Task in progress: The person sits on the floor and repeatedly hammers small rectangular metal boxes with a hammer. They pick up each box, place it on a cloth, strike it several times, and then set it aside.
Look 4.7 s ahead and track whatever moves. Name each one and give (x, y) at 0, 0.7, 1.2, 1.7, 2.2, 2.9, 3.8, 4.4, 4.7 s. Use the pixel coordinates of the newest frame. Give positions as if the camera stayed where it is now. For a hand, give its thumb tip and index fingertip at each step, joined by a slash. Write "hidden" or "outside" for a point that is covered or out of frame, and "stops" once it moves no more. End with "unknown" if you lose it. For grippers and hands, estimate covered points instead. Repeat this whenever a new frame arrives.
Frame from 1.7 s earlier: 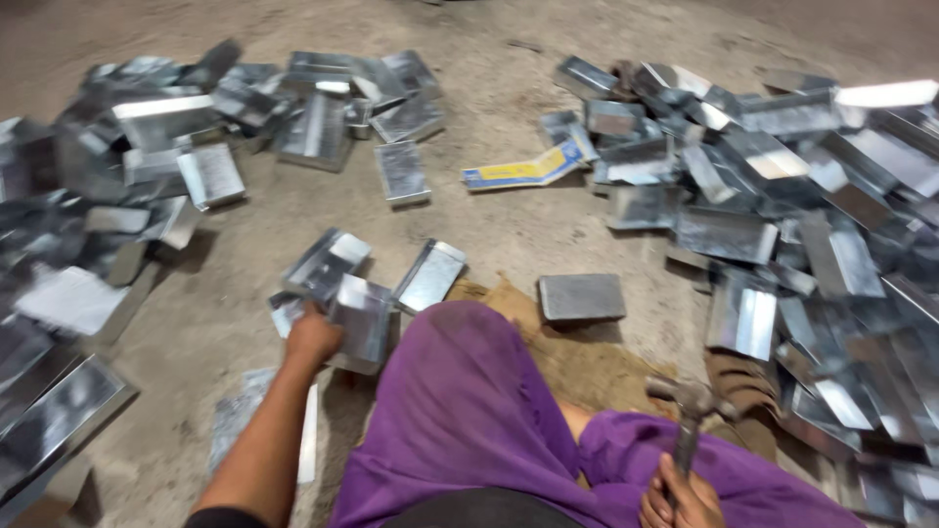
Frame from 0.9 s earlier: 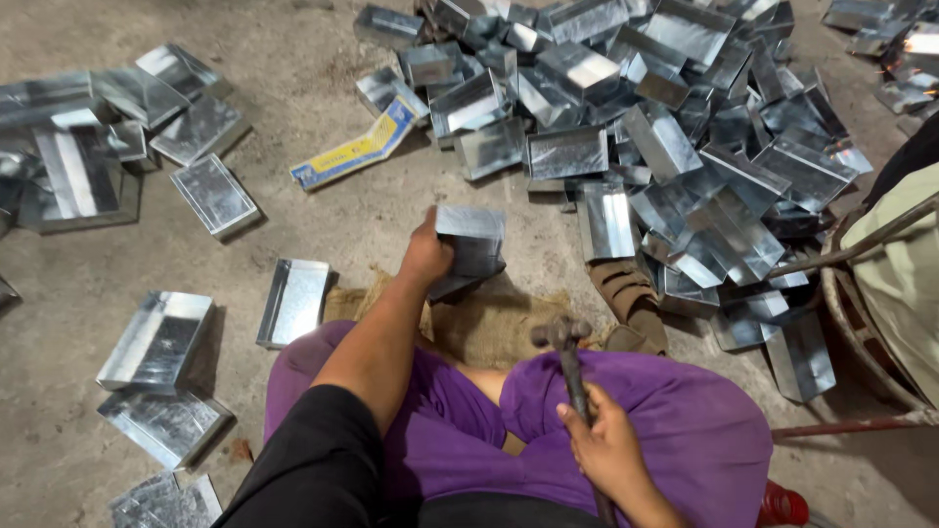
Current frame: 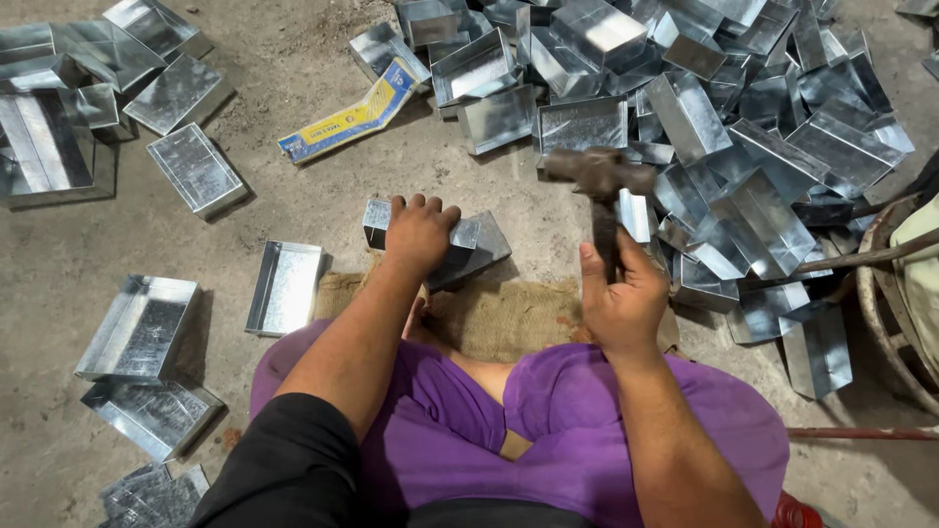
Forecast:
ball-peen hammer: (603, 210) (550, 230) (545, 230) (541, 235) (513, 242) (558, 231) (581, 236) (609, 215) (546, 229)
rectangular sheet-metal box: (421, 232) (430, 242) (447, 241) (441, 244) (418, 253) (440, 239) (445, 245) (442, 233) (439, 240)
left hand: (444, 220)/(450, 220) (440, 223)/(454, 211) (457, 284)/(442, 200) (440, 270)/(427, 194) (432, 249)/(401, 226) (431, 281)/(427, 198) (410, 230)/(431, 211) (454, 229)/(459, 222) (451, 229)/(458, 217)
right hand: (585, 248)/(596, 230) (541, 256)/(544, 251) (541, 264)/(546, 251) (543, 264)/(543, 248) (526, 264)/(533, 246) (548, 258)/(551, 243) (567, 257)/(567, 245) (582, 252)/(585, 243) (546, 257)/(551, 244)

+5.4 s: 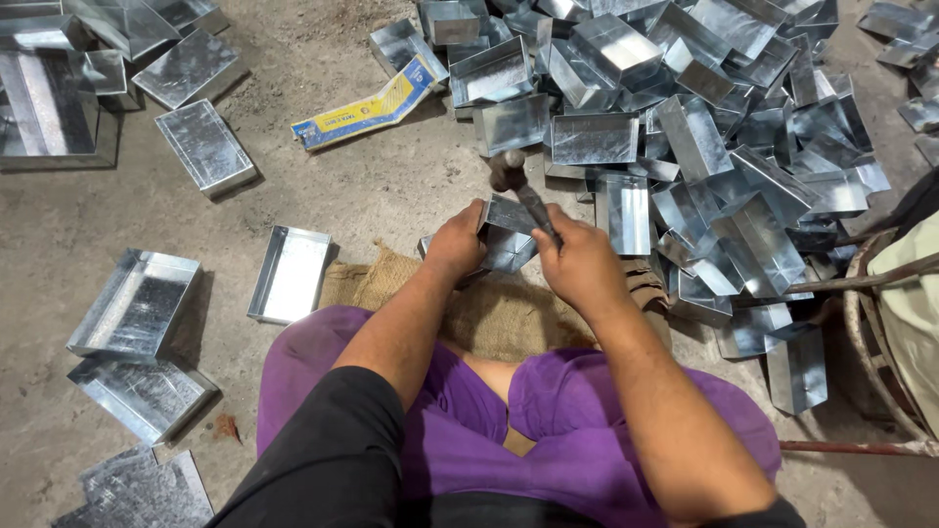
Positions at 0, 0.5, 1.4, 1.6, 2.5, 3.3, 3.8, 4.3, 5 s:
ball-peen hammer: (528, 198) (531, 194) (602, 235) (593, 233) (623, 251) (585, 233) (584, 228) (575, 236) (513, 255)
rectangular sheet-metal box: (506, 235) (501, 232) (465, 230) (470, 230) (436, 257) (452, 238) (441, 232) (442, 225) (450, 221)
left hand: (477, 238)/(484, 209) (472, 233)/(478, 203) (472, 223)/(457, 194) (471, 270)/(461, 191) (450, 248)/(412, 219) (471, 255)/(446, 196) (425, 261)/(407, 184) (430, 235)/(408, 215) (426, 234)/(422, 190)
right hand: (543, 220)/(545, 204) (539, 231)/(542, 205) (595, 268)/(605, 249) (579, 269)/(582, 255) (573, 271)/(581, 254) (575, 261)/(582, 243) (573, 263)/(581, 246) (569, 267)/(577, 249) (520, 285)/(524, 260)

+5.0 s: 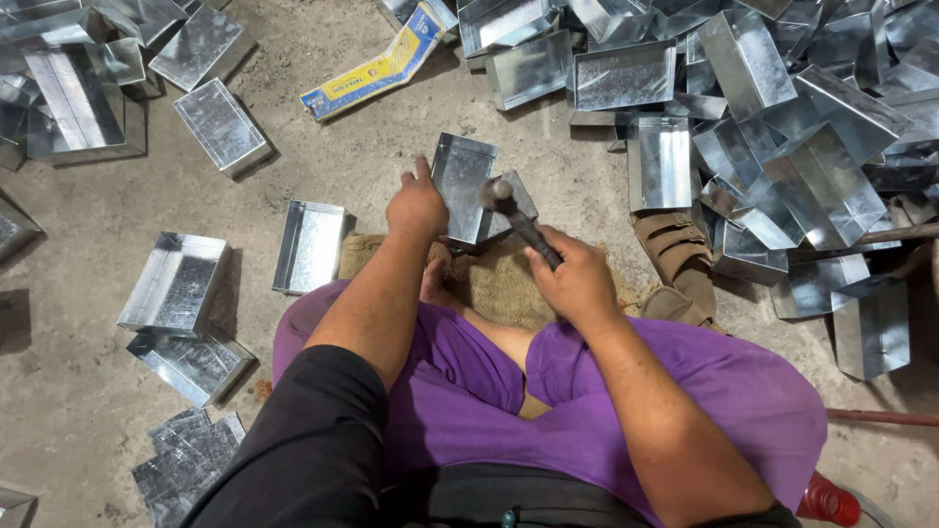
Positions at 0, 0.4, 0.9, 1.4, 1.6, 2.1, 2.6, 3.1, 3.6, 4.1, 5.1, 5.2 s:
ball-peen hammer: (521, 221) (574, 201) (699, 160) (532, 141) (604, 150) (623, 204) (617, 205) (615, 203) (615, 204) (588, 211) (551, 157) (562, 143)
rectangular sheet-metal box: (461, 186) (467, 208) (512, 204) (516, 198) (516, 198) (494, 222) (473, 225) (458, 194) (470, 210) (465, 216) (499, 195) (498, 196)
left hand: (435, 202)/(428, 156) (481, 193)/(492, 189) (478, 195)/(482, 164) (479, 198)/(482, 165) (477, 193)/(483, 164) (475, 198)/(476, 174) (495, 200)/(490, 172) (454, 236)/(464, 163) (459, 254)/(459, 162) (454, 261)/(457, 177) (486, 256)/(476, 165) (486, 255)/(475, 165)
right hand: (529, 254)/(533, 226) (573, 234)/(584, 213) (673, 216)/(703, 178) (542, 191)/(552, 153) (595, 204)/(615, 166) (616, 242)/(631, 214) (608, 242)/(623, 213) (608, 242)/(622, 213) (608, 241)/(623, 214) (586, 245)/(597, 220) (566, 191)/(581, 145) (569, 193)/(581, 147)

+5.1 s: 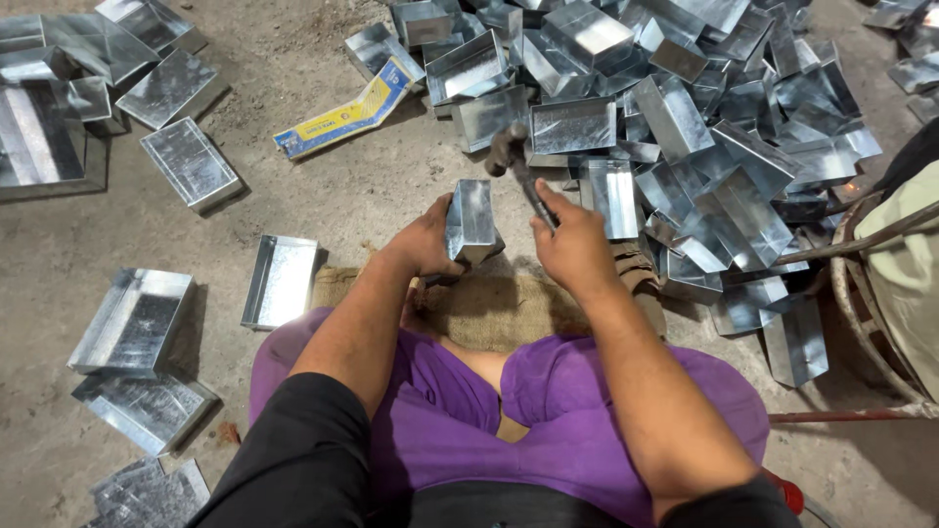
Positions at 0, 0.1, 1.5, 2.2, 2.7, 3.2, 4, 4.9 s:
ball-peen hammer: (524, 179) (533, 168) hidden (518, 296) (538, 301) (549, 274) (589, 232) (555, 217)
rectangular sheet-metal box: (469, 221) (468, 223) (515, 274) (696, 108) stops
rectangular sheet-metal box: (132, 323) (132, 323) (132, 323) (132, 323) (149, 304) (328, 218) (436, 224) (422, 238)
left hand: (463, 274)/(451, 191) (463, 273)/(450, 192) (490, 306)/(518, 231) (406, 231)/(390, 172) (249, 321)/(197, 307) (322, 251)/(310, 241) (433, 262)/(435, 188) (436, 234)/(403, 187)
right hand: (538, 209)/(549, 169) (540, 211)/(549, 171) (516, 317)/(514, 299) (521, 324)/(520, 297) (531, 317)/(536, 291) (546, 287)/(546, 276) (558, 276)/(565, 274) (556, 278)/(559, 281)

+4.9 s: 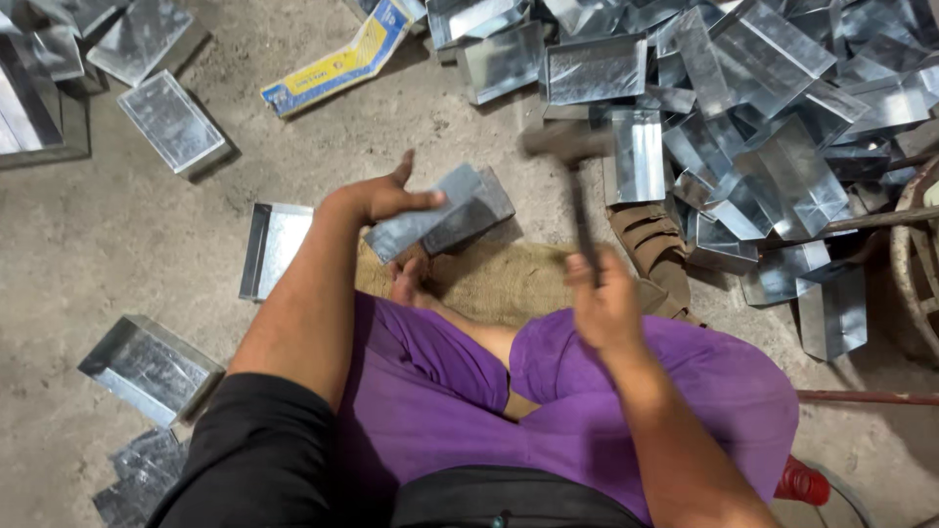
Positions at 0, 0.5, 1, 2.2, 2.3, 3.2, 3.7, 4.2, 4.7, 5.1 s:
ball-peen hammer: (577, 191) (515, 199) (517, 196) (655, 160) (619, 171) (550, 193) (581, 194) (613, 176) (766, 113) (487, 143)
rectangular sheet-metal box: (425, 214) (418, 212) (419, 216) (456, 164) (456, 164) (452, 162) (455, 217) (480, 177) (469, 178) (465, 175)
left hand: (443, 207)/(408, 152) (436, 197)/(397, 169) (437, 200)/(398, 168) (463, 218)/(435, 130) (465, 219)/(436, 130) (460, 213)/(428, 127) (472, 219)/(442, 167) (449, 177)/(452, 142) (455, 183)/(454, 149) (456, 176)/(459, 148)
right hand: (574, 261)/(577, 263) (532, 256)/(547, 254) (532, 252)/(544, 253) (635, 248)/(613, 256) (610, 252)/(596, 262) (563, 259)/(566, 271) (589, 246)/(578, 269) (610, 255)/(609, 267) (689, 239)/(679, 228) (523, 198)/(534, 183)

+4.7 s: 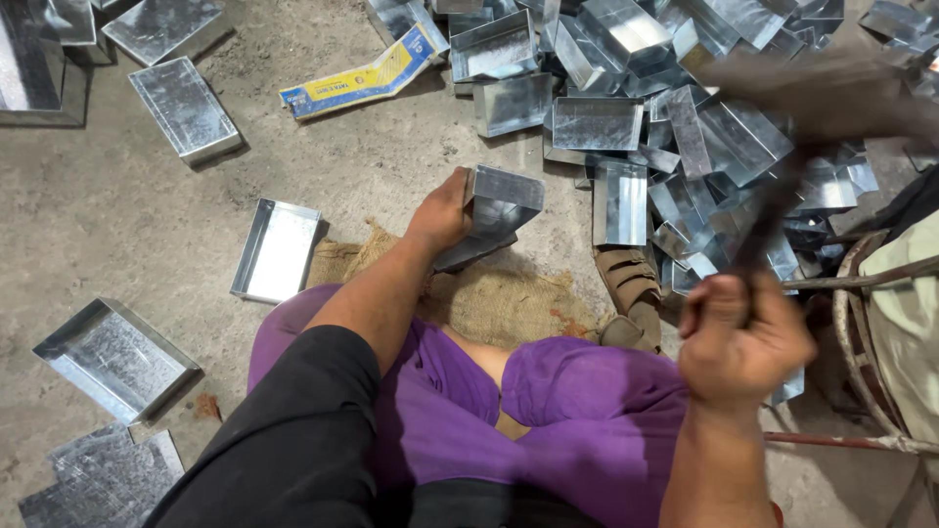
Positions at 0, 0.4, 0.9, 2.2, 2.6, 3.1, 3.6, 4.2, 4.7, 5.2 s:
ball-peen hammer: (785, 183) (519, 176) (522, 177) (548, 219) (543, 224) (567, 216) (525, 247) (592, 239) (790, 263) (610, 202)
rectangular sheet-metal box: (500, 205) (500, 201) (502, 203) (436, 203) (438, 201) (450, 211) (448, 222) (434, 225) (436, 211) (437, 212)
left hand: (464, 208)/(467, 176) (467, 201)/(472, 176) (468, 208)/(473, 180) (455, 196)/(460, 196) (455, 198)/(465, 197) (462, 213)/(468, 181) (439, 222)/(469, 192) (423, 201)/(426, 190) (449, 209)/(456, 205) (453, 207)/(458, 205)
right hand: (713, 280)/(698, 271) (548, 230)/(555, 217) (544, 227)/(559, 211) (556, 269)/(562, 257) (549, 273)/(549, 265) (565, 277)/(564, 270) (543, 289)/(549, 276) (578, 275)/(591, 251) (689, 277)/(709, 266) (582, 250)/(607, 219)

